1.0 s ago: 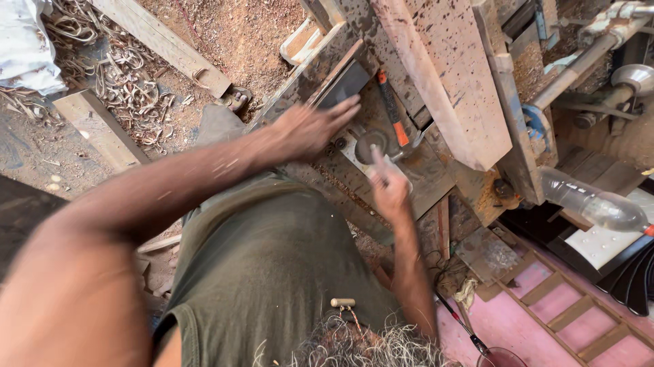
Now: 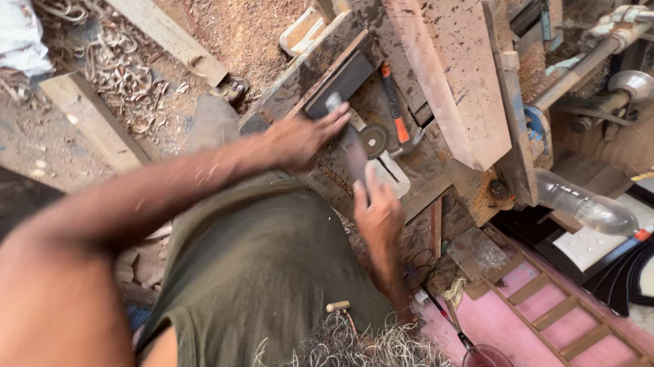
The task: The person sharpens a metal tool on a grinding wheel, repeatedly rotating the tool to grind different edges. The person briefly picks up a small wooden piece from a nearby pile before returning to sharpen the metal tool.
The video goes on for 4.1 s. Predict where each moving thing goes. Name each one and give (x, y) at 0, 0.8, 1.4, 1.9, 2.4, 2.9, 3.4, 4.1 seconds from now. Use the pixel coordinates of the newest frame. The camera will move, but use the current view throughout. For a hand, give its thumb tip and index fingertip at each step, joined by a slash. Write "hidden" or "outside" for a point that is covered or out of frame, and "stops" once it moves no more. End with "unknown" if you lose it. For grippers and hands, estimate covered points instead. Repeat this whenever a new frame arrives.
flat steel chisel blade: (352, 145) (376, 113) (352, 147) (370, 121) (364, 121) (365, 115) (369, 100) (374, 100)
left hand: (323, 146)/(350, 108) (329, 121)/(374, 80) (317, 118)/(359, 107) (331, 121)/(368, 93) (326, 120)/(367, 87) (329, 100)/(361, 79) (319, 74)/(360, 59) (337, 88)/(380, 66)
right hand: (357, 179)/(371, 157) (368, 154)/(384, 138) (354, 167)/(351, 170) (364, 160)/(382, 142) (355, 160)/(375, 144) (364, 151)/(368, 130) (366, 138)/(369, 112) (374, 131)/(382, 108)

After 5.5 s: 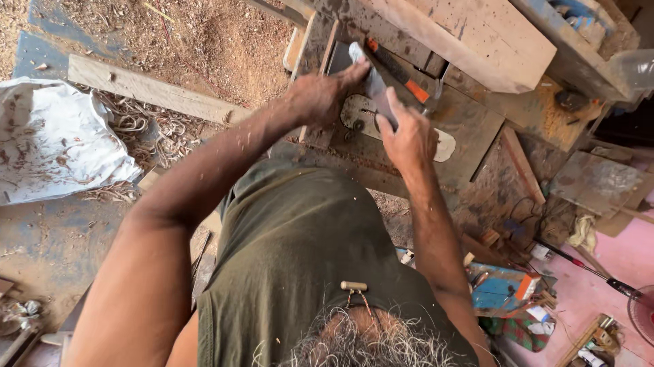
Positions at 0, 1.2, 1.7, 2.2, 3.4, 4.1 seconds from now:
flat steel chisel blade: (378, 93) (396, 169) (392, 214) (340, 292) (434, 276) (481, 308)
left hand: (326, 108)/(362, 67) (409, 138)/(397, 149) (425, 182)/(401, 187) (446, 227)/(455, 225) (443, 181)/(443, 170) (514, 196)/(509, 186)
right hand: (379, 124)/(392, 95) (375, 195)/(404, 179) (374, 239)/(389, 225) (367, 282)/(365, 278) (434, 272)/(431, 271) (486, 303)/(482, 304)

